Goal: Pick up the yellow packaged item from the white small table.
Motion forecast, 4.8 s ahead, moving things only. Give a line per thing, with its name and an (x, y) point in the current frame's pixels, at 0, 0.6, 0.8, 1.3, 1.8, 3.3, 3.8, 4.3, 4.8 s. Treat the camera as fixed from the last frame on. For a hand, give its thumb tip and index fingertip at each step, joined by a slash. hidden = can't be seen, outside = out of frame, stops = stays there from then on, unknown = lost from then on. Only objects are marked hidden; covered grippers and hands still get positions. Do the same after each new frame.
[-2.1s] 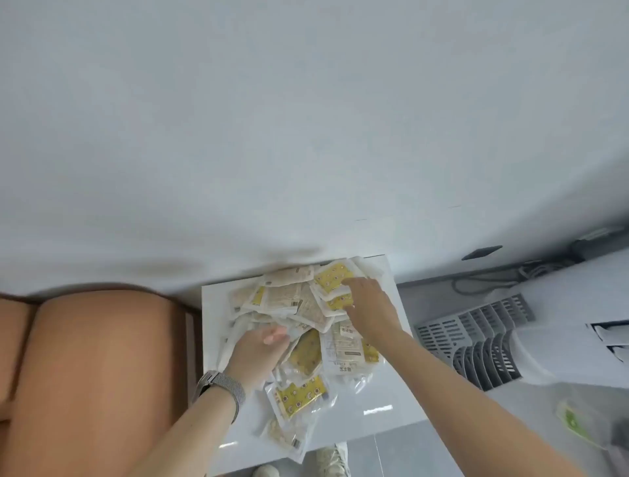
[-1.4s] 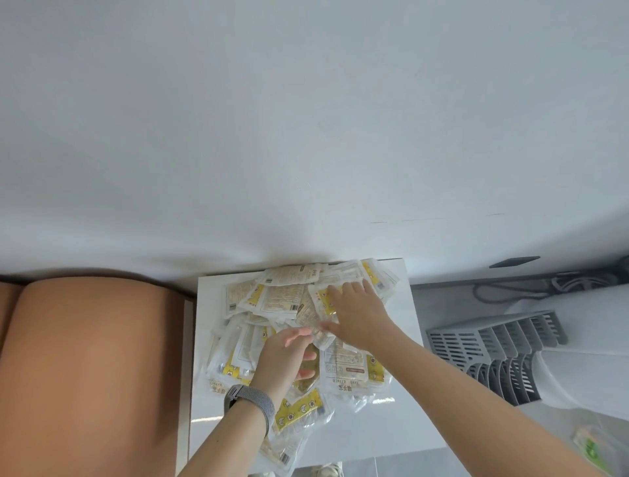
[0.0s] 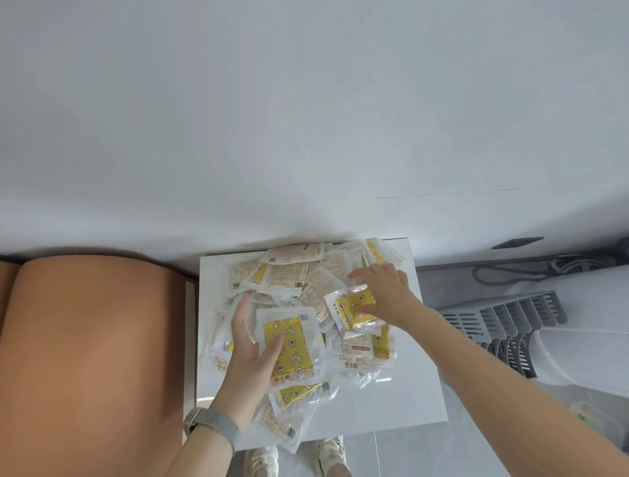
bunch of yellow packets in clear wrappers: (289, 346) (286, 336) (278, 333) (236, 341) (218, 343) (175, 350) (183, 347) (196, 356) (221, 364)
pair of yellow packets in clear wrappers: (296, 253) (296, 253) (296, 253) (296, 253) (282, 264) (278, 264) (287, 299) (324, 333) (327, 323)
left hand: (286, 330)/(261, 291) (295, 327)/(295, 311) (310, 328)/(305, 321) (244, 319)/(248, 323) (221, 327)/(224, 317) (182, 334)/(188, 323) (190, 323)/(194, 320) (203, 334)/(208, 321) (235, 340)/(229, 326)
right hand: (353, 310)/(349, 272) (356, 309)/(360, 297) (316, 329)/(317, 319) (293, 275)/(305, 259) (269, 271)/(296, 246) (260, 277)/(282, 276) (259, 298)/(293, 280) (292, 344)/(323, 318) (302, 323)/(332, 314)

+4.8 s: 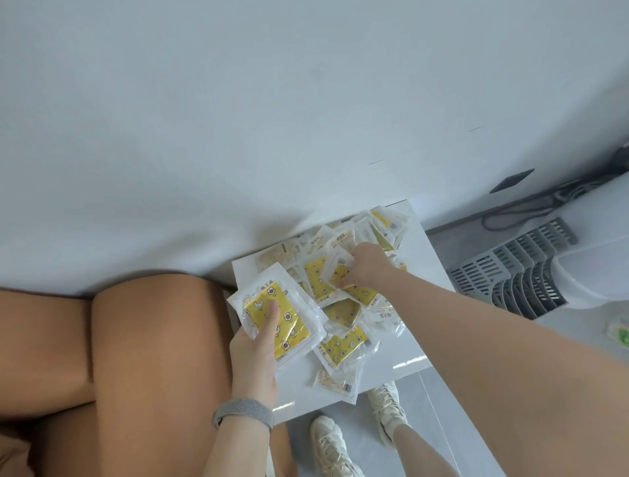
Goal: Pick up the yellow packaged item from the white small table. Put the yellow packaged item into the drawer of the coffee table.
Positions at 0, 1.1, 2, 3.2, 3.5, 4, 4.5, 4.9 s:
bunch of yellow packets in clear wrappers: (277, 318) hidden hidden hidden hidden hidden hidden outside
pair of yellow packets in clear wrappers: (354, 280) hidden hidden hidden hidden hidden outside outside

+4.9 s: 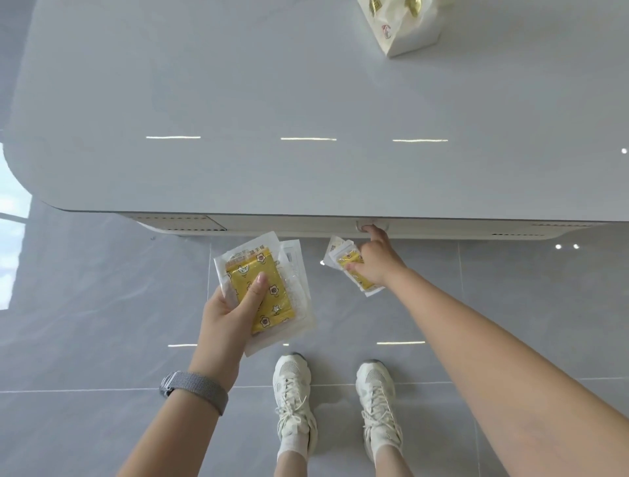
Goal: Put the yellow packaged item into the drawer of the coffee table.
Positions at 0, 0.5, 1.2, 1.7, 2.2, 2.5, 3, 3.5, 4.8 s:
bunch of yellow packets in clear wrappers: (262, 290) (269, 290) (265, 289) (266, 256) (278, 253) (290, 260) (294, 262) (273, 266) (249, 243)
pair of yellow packets in clear wrappers: (354, 268) (359, 318) (379, 353) (294, 259) (289, 252) (295, 258) (296, 262) (274, 265) (249, 243)
white drawer with gray wood lining: (371, 228) (380, 259) (379, 279) stops
left hand: (264, 279)/(269, 270) (268, 279)/(272, 270) (277, 307)/(231, 259) (272, 280)/(287, 256) (266, 225)/(262, 211) (277, 240)/(291, 224) (294, 253)/(297, 238) (263, 256)/(271, 255) (249, 321)/(253, 339)
right hand: (345, 262)/(361, 263) (349, 317)/(359, 302) (357, 348)/(360, 337) (280, 241)/(287, 254) (289, 229)/(286, 230) (291, 237)/(294, 241) (311, 233)/(299, 226) (274, 271)/(274, 264) (264, 235)/(277, 233)

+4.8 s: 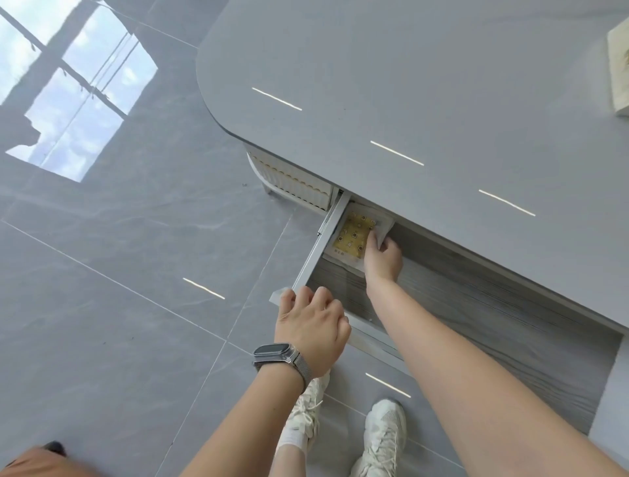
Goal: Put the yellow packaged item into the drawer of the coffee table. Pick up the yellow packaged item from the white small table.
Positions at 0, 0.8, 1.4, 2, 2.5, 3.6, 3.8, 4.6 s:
left hand: (339, 316)/(329, 334) (356, 319)/(356, 282) outside/(247, 231) unknown
right hand: (372, 235)/(381, 238) (436, 283)/(428, 272) outside/(626, 233) unknown

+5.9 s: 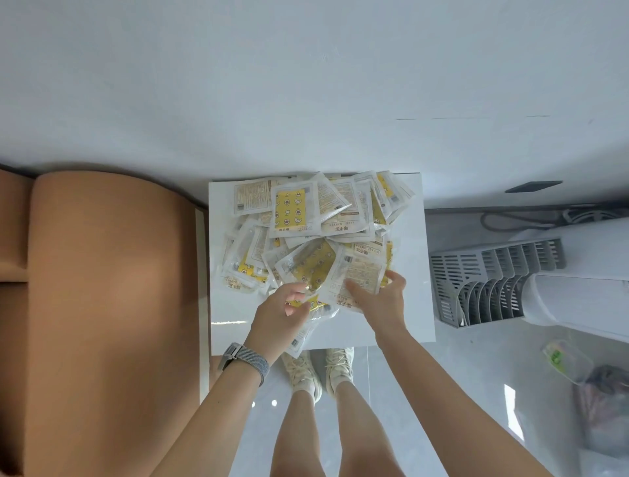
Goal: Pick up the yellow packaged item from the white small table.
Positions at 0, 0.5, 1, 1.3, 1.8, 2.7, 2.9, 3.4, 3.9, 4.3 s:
bunch of yellow packets with printed backs: (354, 274) (313, 288) (244, 300) (242, 306) (245, 301) (265, 274) (249, 270) (229, 261) (229, 257) (236, 255)
small bunch of yellow patterned packets: (294, 208) (294, 208) (294, 208) (294, 208) (294, 208) (294, 208) (294, 208) (285, 196) (301, 199) (312, 204)
left hand: (307, 299)/(307, 282) (326, 294)/(325, 281) (255, 292)/(250, 284) (248, 300)/(191, 293) (255, 295)/(255, 286) (274, 270)/(274, 265) (259, 266)/(258, 261) (237, 255)/(239, 251) (236, 250)/(238, 245) (245, 246)/(246, 242)
right hand: (348, 279)/(376, 272) (329, 286)/(315, 282) (311, 273)/(297, 233) (315, 282)/(298, 246) (310, 283)/(329, 282) (285, 245)/(285, 255) (292, 190)/(312, 176) (267, 200)/(314, 168) (284, 202)/(318, 184) (290, 202)/(314, 206)

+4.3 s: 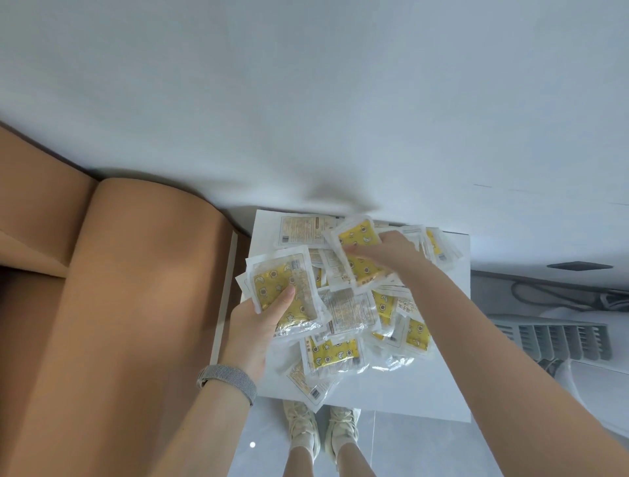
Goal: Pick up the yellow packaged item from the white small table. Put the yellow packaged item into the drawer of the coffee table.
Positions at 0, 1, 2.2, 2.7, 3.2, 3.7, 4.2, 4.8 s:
small bunch of yellow patterned packets: (361, 250) (336, 250) hidden hidden hidden hidden hidden hidden
right hand: (341, 245)/(361, 252) (324, 254)/(337, 257) unknown

